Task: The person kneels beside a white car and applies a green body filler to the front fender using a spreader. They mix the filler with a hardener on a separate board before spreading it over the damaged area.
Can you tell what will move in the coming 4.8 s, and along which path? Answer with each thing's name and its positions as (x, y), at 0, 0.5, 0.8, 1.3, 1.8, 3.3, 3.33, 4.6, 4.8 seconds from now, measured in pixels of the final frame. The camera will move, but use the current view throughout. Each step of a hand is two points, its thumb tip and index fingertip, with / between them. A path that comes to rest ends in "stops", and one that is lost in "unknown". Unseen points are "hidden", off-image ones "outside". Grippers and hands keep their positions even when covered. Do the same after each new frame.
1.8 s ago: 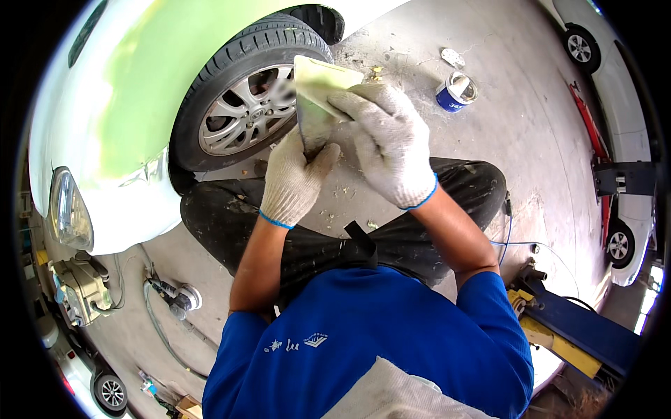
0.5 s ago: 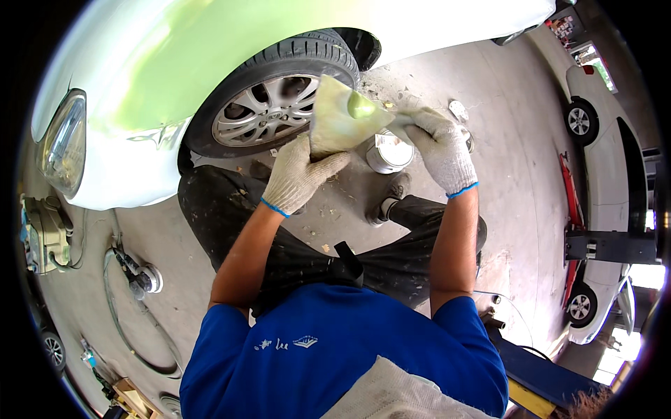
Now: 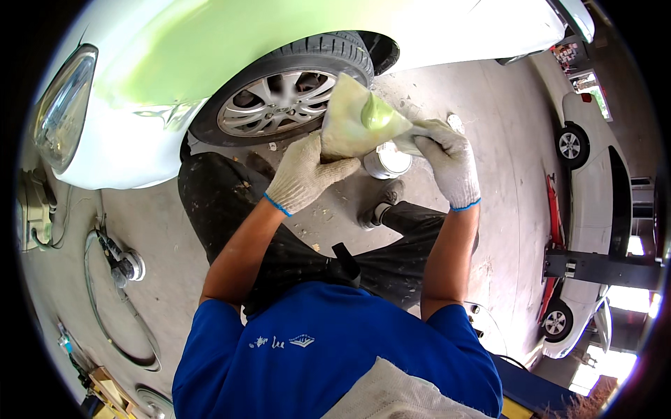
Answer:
triangular putty knife: (356, 119) (332, 112) (317, 132) (311, 152) (308, 154) (259, 187) (259, 188) (303, 150) (326, 136)
wide rectangular filler spreader: (411, 139) (389, 123) (369, 100) (358, 120) (345, 158) (278, 151) (277, 154) (309, 117) (330, 103)
left hand: (356, 165)/(349, 147) (333, 158)/(328, 146) (317, 169)/(309, 155) (307, 193)/(306, 175) (315, 196)/(313, 178) (277, 219)/(276, 211) (277, 220)/(275, 212) (313, 188)/(315, 179) (336, 173)/(337, 169)
right hand: (421, 137)/(411, 120) (401, 124)/(391, 107) (383, 114)/(377, 95) (378, 117)/(375, 93) (349, 137)/(339, 120) (278, 60)/(291, 19) (269, 23)/outside (378, 143)/(372, 131) (375, 161)/(380, 142)

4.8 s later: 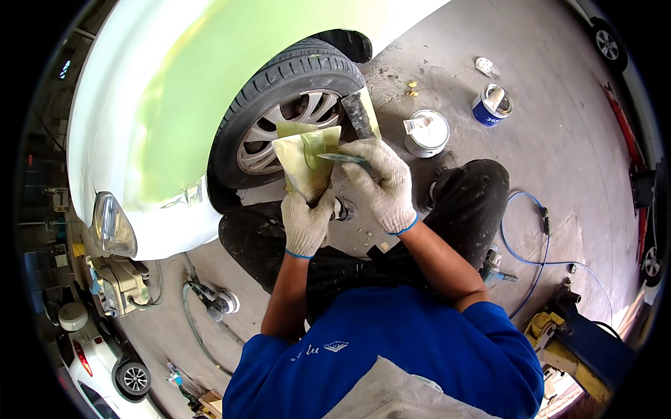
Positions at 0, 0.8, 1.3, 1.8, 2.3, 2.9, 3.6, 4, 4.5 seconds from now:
triangular putty knife: (307, 160) (320, 170) (329, 177) (299, 167) (315, 169) (337, 202) (400, 201) (400, 207) (403, 209)
wide rectangular filler spreader: (296, 130) (329, 129) (335, 139) (359, 159) (331, 186) (349, 130) (282, 9) outside outside
small teal spreader: (343, 158) (365, 166) (343, 178) (319, 191) (283, 171) (320, 211) hidden hidden hidden
left hand: (330, 190)/(332, 184) (342, 206)/(344, 184) (343, 212)/(347, 199) (323, 203)/(316, 196) (326, 191)/(303, 159) (339, 227)/(337, 206) (365, 204)/(373, 196) (367, 210)/(374, 203) (371, 212)/(377, 205)
right hand: (351, 167)/(347, 148) (361, 149)/(360, 145) (360, 142)/(350, 151) (366, 166)/(362, 150) (337, 177)/(328, 166) (362, 128)/(357, 111) (301, 12)/(275, 5) outside outside

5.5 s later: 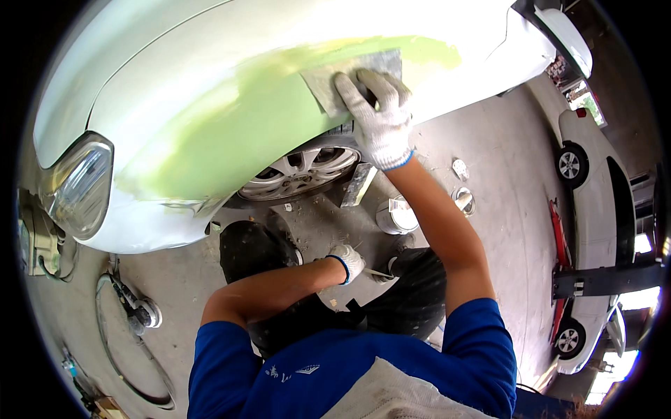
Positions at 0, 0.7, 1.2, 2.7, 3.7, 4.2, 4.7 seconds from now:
triangular putty knife: (379, 274) hidden hidden (368, 198) (361, 234) (370, 247) (376, 265)
wide rectangular filler spreader: (348, 82) (297, 88) (251, 104) (438, 211) (386, 207) (358, 233) hidden
small teal spreader: hidden hidden hidden hidden (429, 182) (457, 93) (461, 81)
left hand: (349, 268)/(351, 264) (341, 266)/(346, 260) (334, 266)/(337, 259) (370, 239)/(365, 228) (365, 263)/(365, 249) (346, 256)/(343, 247) (345, 266)/(347, 261)
right hand: (350, 100)/(337, 80) (322, 116)/(292, 95) (266, 141)/(235, 123) (443, 216)/(439, 205) (437, 185)/(435, 172) (466, 91)/(468, 85) (462, 76)/(459, 64)

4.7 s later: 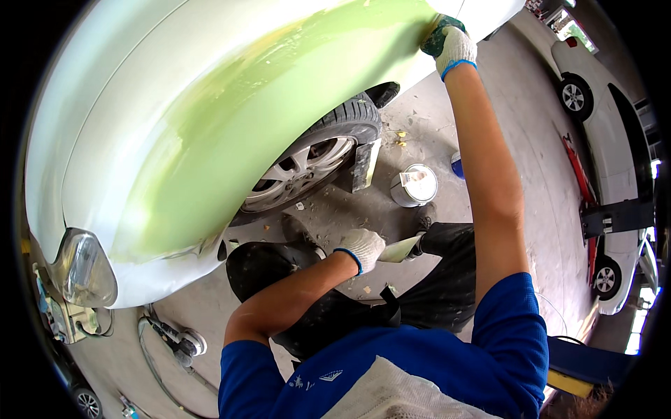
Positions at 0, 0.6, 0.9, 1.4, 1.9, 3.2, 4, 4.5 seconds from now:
triangular putty knife: (399, 249) (402, 261) (399, 261) (396, 261) (393, 260) (399, 247) (385, 248) (390, 229)
small teal spreader: (441, 35) (440, 24) (435, 20) (424, 16) (392, 17) (183, 164) (166, 269) (441, 113)
left hand: (368, 257)/(369, 251) (371, 263)/(373, 258) (370, 262)/(371, 257) (367, 261)/(368, 257) (365, 261)/(366, 257) (367, 253)/(368, 246) (358, 253)/(359, 246) (362, 242)/(364, 234)
right hand: (441, 29)/(435, 17) (438, 18)/(438, 6) (432, 13)/(436, 3) (420, 15)/(422, 2) (390, 22)/(394, 5) (192, 181)/(183, 144) (194, 279)/(161, 257) (445, 114)/(439, 92)

